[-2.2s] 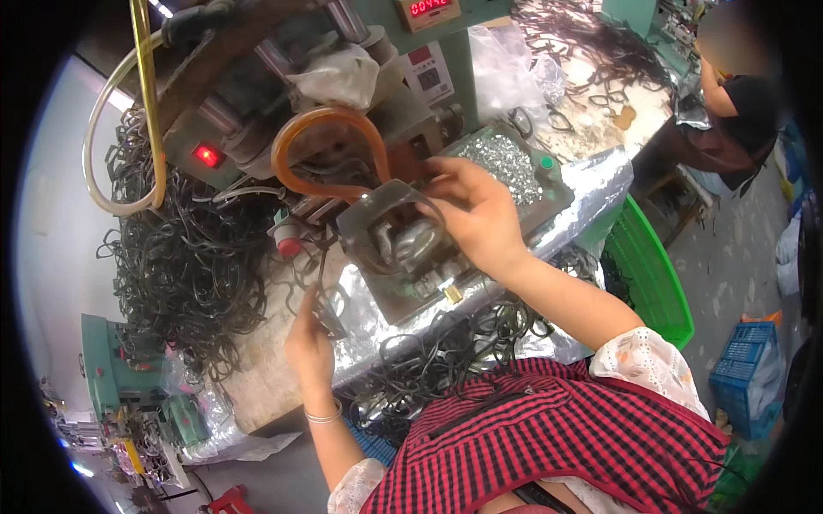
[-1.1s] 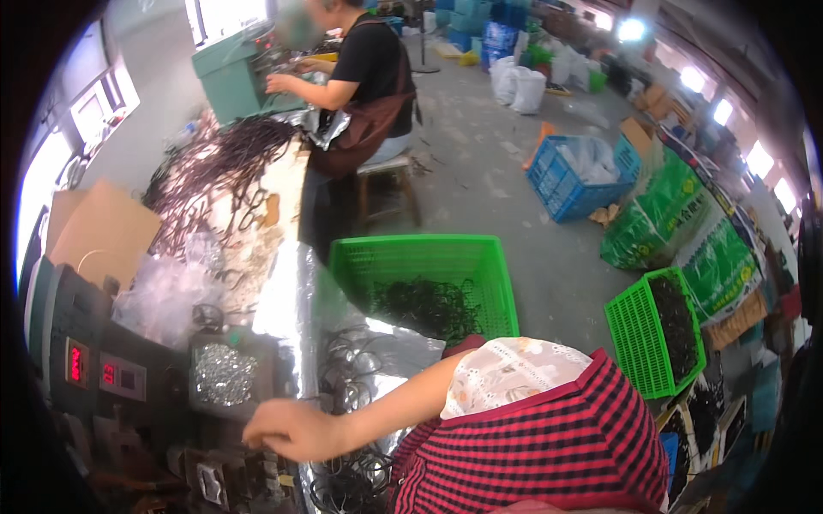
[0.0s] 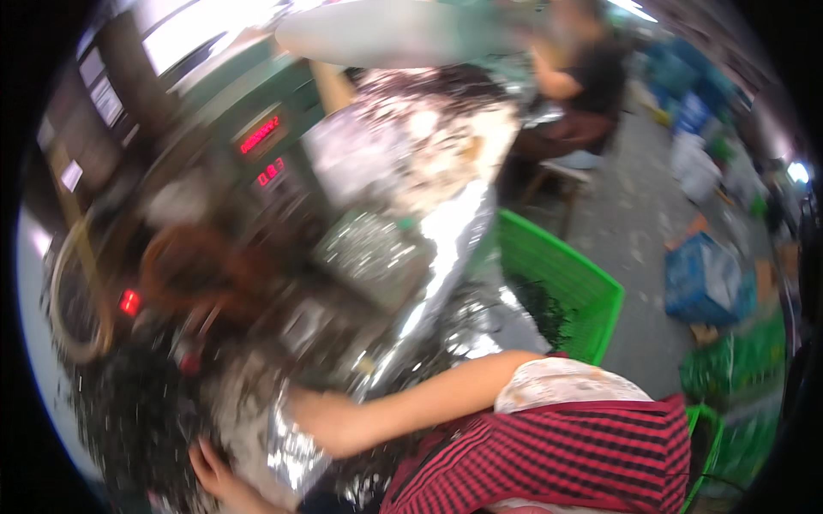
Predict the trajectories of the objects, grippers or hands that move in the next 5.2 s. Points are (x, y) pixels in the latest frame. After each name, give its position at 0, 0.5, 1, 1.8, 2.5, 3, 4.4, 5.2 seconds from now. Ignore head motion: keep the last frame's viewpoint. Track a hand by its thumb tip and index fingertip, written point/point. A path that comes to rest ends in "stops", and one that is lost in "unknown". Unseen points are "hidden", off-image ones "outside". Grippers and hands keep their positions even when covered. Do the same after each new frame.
dark plastic eyeglass frame: (197, 428) hidden hidden (260, 462) (290, 332) (285, 361) (326, 323) (326, 323)
left hand: (204, 443)/(200, 441) (233, 454)/(221, 449) (245, 465)/(233, 465) (255, 480)/(247, 477) (307, 363)/(286, 353) (308, 373)/(280, 363) (258, 434)/(240, 426) (207, 431)/(203, 428)
right hand: (325, 436)/(299, 415) (398, 403)/(377, 389) (486, 334)/(482, 327) (445, 409)/(429, 394) (399, 260)/(400, 244) (374, 244)/(376, 244) (385, 223)/(381, 217) (359, 304)/(342, 282)

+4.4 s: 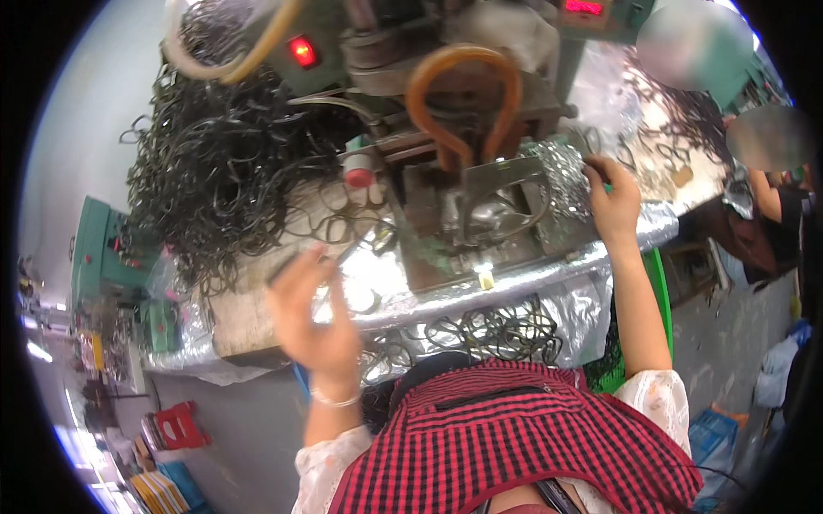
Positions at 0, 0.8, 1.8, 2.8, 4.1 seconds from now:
dark plastic eyeglass frame: hidden hidden (394, 197) (459, 209) (450, 206)
dark plastic eyeglass frame: hidden hidden hidden (355, 228) (323, 211)
left hand: (337, 275)/(326, 259) (277, 235)/(274, 228) (413, 244)/(398, 236) (305, 259)/(286, 247) (327, 237)/(319, 233)
right hand: (590, 171)/(590, 161) (540, 227)/(540, 195) (538, 197)/(539, 167) (580, 179)/(585, 167) (493, 194)/(498, 152)

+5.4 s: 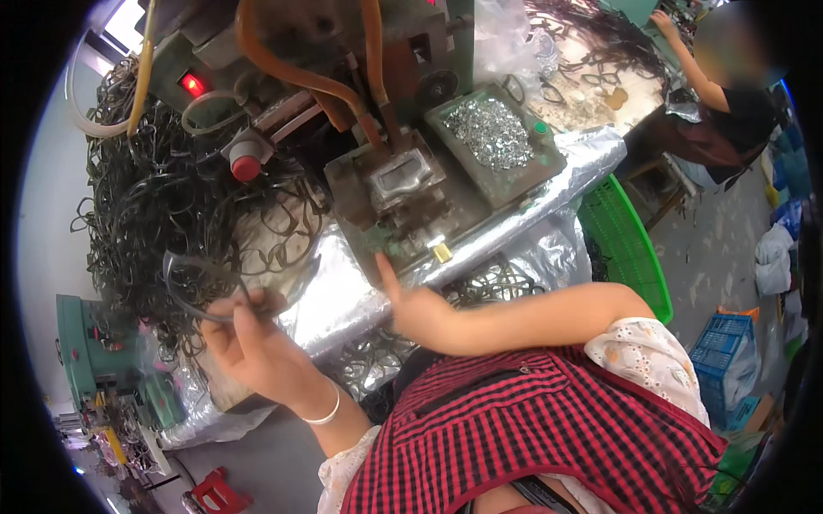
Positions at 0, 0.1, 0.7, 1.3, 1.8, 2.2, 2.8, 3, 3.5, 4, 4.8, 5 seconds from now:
dark plastic eyeglass frame: (219, 289) (220, 302) (334, 192) (386, 174) (408, 161) (408, 161) (408, 161) (399, 172) hidden hidden hidden hidden
dark plastic eyeglass frame: hidden hidden hidden hidden hidden (290, 227) (269, 253) (265, 241) (208, 212) (372, 183) (421, 163) (421, 163)
left hand: (236, 317)/(226, 306) (240, 321)/(229, 309) (367, 234)/(345, 228) (391, 222)/(378, 206) (340, 285)/(311, 265) (312, 239)/(299, 230) (280, 266)/(275, 264) (282, 254)/(278, 255) (254, 233)/(238, 229) (382, 218)/(364, 201) (262, 284)/(267, 270) (256, 261)/(253, 249)
right hand: (415, 305)/(421, 295) (415, 309)/(422, 299) (531, 182)/(536, 164) (504, 131)/(508, 128) (498, 132)/(494, 123) (494, 122)/(489, 115) (477, 167)/(464, 147) (426, 154)/(425, 118) (423, 173)/(405, 130) (489, 137)/(490, 130) (491, 131)/(487, 120) (475, 132)/(470, 121)

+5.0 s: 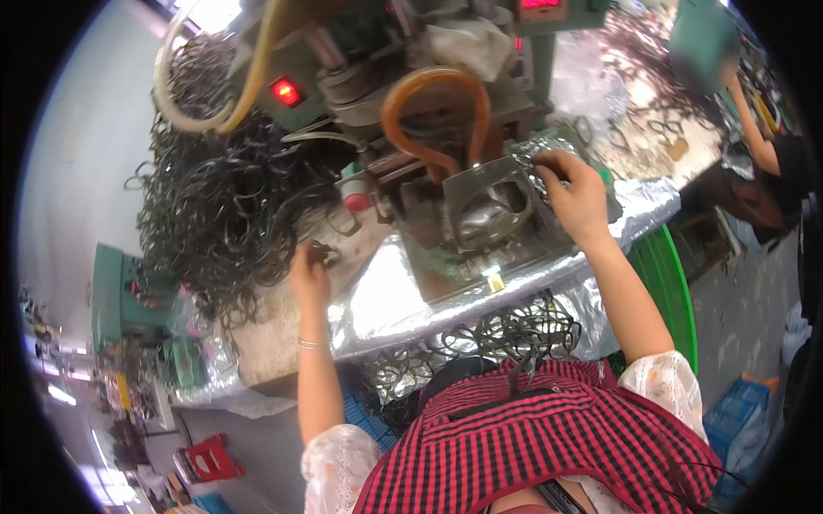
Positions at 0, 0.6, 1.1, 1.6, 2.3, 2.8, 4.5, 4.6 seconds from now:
dark plastic eyeglass frame: (321, 249) (326, 244) (269, 206) (430, 200) (370, 197) (352, 196) hidden hidden
left hand: (313, 256)/(312, 245) (314, 240)/(324, 243) (294, 237)/(287, 234) (447, 245)/(437, 228) (386, 258)/(375, 248) (315, 223)/(306, 212) (424, 266)/(393, 243) (419, 266)/(387, 242)
right hand: (541, 171)/(538, 160) (530, 202)/(524, 175) (480, 196)/(482, 154) (555, 188)/(556, 178) (563, 170)/(559, 159) (540, 177)/(537, 167) (568, 206)/(575, 198) (566, 202)/(573, 196)

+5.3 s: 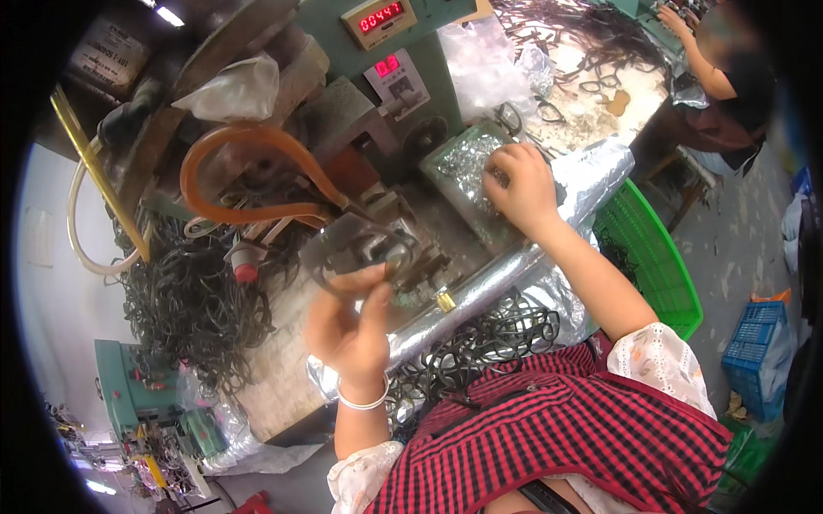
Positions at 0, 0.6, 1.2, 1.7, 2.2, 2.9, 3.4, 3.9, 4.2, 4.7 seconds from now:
dark plastic eyeglass frame: (360, 254) (458, 190) (449, 198) (449, 198) hidden hidden hidden hidden hidden hidden
dark plastic eyeglass frame: hidden hidden hidden (285, 282) (206, 289) (291, 324) (345, 275) (449, 206) stops
left hand: (382, 288)/(360, 277) (417, 291)/(390, 273) (242, 275)/(236, 266) (283, 305)/(271, 290) (222, 316)/(213, 308) (329, 340)/(288, 331) (374, 296)/(341, 285) (399, 291)/(377, 274) (243, 327)/(231, 326) (289, 305)/(298, 311)
right hand: (492, 173)/(493, 168) (478, 157)/(476, 148) (486, 166)/(481, 158) (429, 209)/(420, 179) (387, 230)/(381, 189) (404, 258)/(373, 251) (486, 177)/(489, 168) (482, 152)/(486, 145) (493, 168)/(489, 157) (517, 173)/(512, 163)

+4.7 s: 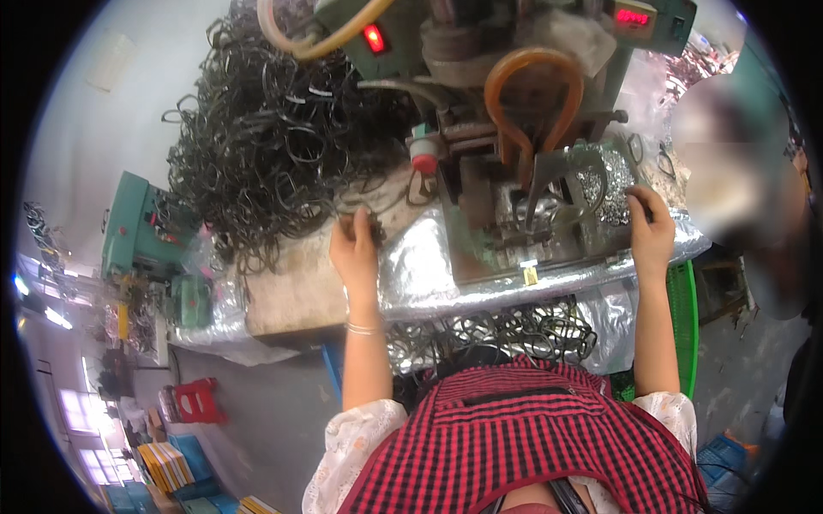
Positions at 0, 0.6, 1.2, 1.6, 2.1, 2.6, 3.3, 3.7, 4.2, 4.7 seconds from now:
dark plastic eyeglass frame: (567, 190) (506, 189) hidden hidden hidden hidden hidden hidden hidden hidden
dark plastic eyeglass frame: (364, 209) (351, 213) (412, 185) (449, 196) (460, 201) (543, 183) (543, 183) (498, 199) hidden hidden
dark plastic eyeglass frame: hidden hidden hidden hidden hidden (384, 196) (358, 203) (367, 195) (389, 168) (495, 190)
left hand: (367, 208)/(370, 219) (333, 203)/(338, 208) (465, 233)/(454, 218) (510, 226)/(497, 210) (505, 240)/(497, 212) (386, 214)/(381, 205) (365, 221)/(358, 220) (380, 219)/(370, 216) (416, 217)/(405, 207) (498, 230)/(495, 209)
right hand: (633, 199)/(632, 188) (549, 182)/(556, 150) (590, 212)/(588, 176) (611, 203)/(618, 202) (590, 178)/(588, 164) (593, 174)/(594, 163) (587, 198)/(587, 171) (549, 183)/(554, 152) (551, 207)/(545, 162) (609, 179)/(610, 175)

